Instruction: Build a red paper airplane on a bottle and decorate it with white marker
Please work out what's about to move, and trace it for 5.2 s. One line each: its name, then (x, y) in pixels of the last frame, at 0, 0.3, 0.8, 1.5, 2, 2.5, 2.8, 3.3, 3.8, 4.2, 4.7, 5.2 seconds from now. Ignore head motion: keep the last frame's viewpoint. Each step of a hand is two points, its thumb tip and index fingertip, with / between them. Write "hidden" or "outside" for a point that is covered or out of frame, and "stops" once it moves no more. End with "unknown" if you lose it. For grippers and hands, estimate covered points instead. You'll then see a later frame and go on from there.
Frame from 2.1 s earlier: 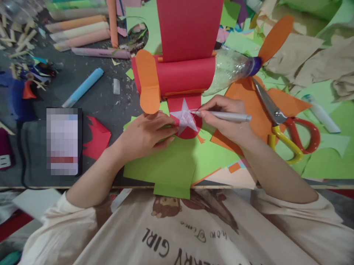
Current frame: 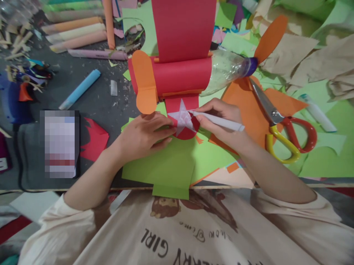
white marker: (218, 121) (220, 120) (227, 118) (222, 121) (221, 119) (220, 117) (224, 119) (226, 116) (223, 116) (225, 115) stops
right hand: (194, 118)/(197, 120) (195, 116)/(199, 118) (200, 115)/(204, 119) (196, 119)/(202, 123) (196, 117)/(201, 121) (194, 114)/(200, 118) (197, 117)/(204, 122) (198, 114)/(204, 119) (196, 115)/(203, 119) (198, 112)/(205, 116) stops

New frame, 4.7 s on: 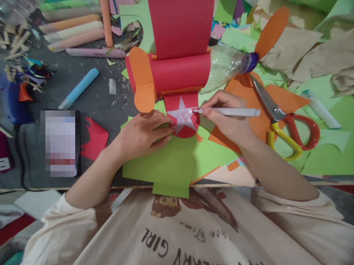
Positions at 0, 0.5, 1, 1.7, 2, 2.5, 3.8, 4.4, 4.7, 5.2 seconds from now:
red paper and bottle airplane: (183, 74) (183, 72) (183, 73) (182, 74) (181, 73) (182, 73) (185, 74) (187, 81) (185, 78) (185, 81)
white marker: (228, 112) (226, 112) (226, 112) (226, 112) (224, 116) (222, 118) (305, 82) (291, 82) (296, 82) (237, 71)
left hand: (168, 135)/(174, 133) (168, 136)/(175, 134) (169, 135)/(173, 131) (169, 135)/(173, 131) (170, 135)/(173, 131) (169, 135)/(173, 132) (132, 98)/(133, 75) (153, 108)/(135, 73) (153, 103)/(135, 70) (164, 101)/(150, 62)
right hand: (197, 110)/(206, 115) (196, 108)/(206, 115) (199, 111)/(207, 116) (200, 109)/(208, 115) (199, 115)/(203, 120) (197, 114)/(203, 120) (225, 76)/(229, 56) (266, 73)/(291, 45) (275, 70)/(296, 39) (192, 65)/(189, 70)

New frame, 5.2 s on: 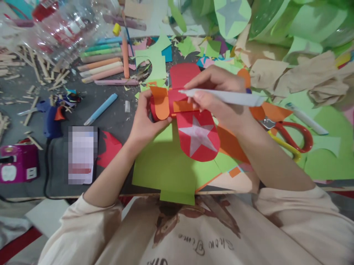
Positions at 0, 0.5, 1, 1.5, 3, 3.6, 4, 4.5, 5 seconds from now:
white marker: (222, 96) (214, 105) (213, 106) (210, 108) (214, 102) (215, 104) (215, 107) (216, 101) (212, 105)
left hand: (170, 115)/(159, 88) (170, 120)/(157, 91) (171, 123)/(157, 92) stops
right hand: (191, 93)/(189, 96) (185, 105)/(191, 107) (186, 104)/(192, 111) (185, 105)/(191, 113) (183, 105)/(187, 108) (183, 105)/(190, 111) (186, 109)/(195, 116) (186, 104)/(188, 110) (183, 106)/(187, 113)

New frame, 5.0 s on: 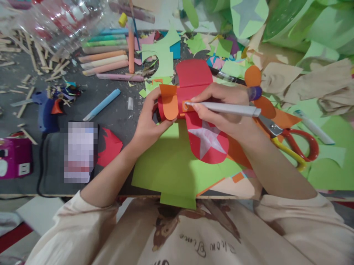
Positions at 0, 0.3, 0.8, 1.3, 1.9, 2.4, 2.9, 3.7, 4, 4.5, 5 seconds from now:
white marker: (223, 107) (224, 109) (227, 107) (228, 105) (230, 105) (226, 107) (228, 107) (234, 104) (232, 106) (231, 107) (235, 104)
right hand: (192, 107)/(195, 114) (192, 109)/(196, 118) (193, 107)/(198, 113) (194, 104)/(198, 112) (193, 109)/(201, 114) (192, 109)/(199, 118) (193, 107)/(198, 115) (199, 104)/(204, 111) (199, 104)/(203, 113) (197, 109)/(205, 117) (201, 102)/(208, 111)

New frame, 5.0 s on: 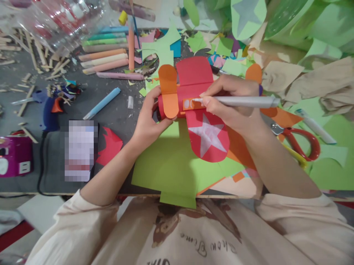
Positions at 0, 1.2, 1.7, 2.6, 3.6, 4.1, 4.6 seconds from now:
right hand: (202, 100)/(208, 110) (200, 108)/(212, 117) (200, 101)/(205, 112) (199, 104)/(208, 113) (201, 99)/(214, 110) (199, 106)/(212, 115) (202, 102)/(213, 112)

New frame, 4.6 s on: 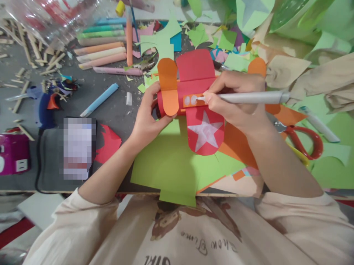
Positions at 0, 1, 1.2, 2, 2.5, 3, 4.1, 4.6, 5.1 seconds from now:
white marker: (243, 98) (240, 98) (237, 99) (248, 100) (245, 102) (248, 98) (250, 103) (251, 94) (245, 101)
right hand: (203, 99)/(214, 109) (202, 100)/(210, 109) (200, 99)/(206, 109) (208, 100)/(219, 106) (207, 104)/(213, 109) (213, 98)/(218, 104) (212, 106)/(223, 112) (208, 96)/(212, 100) (204, 101)/(210, 106)

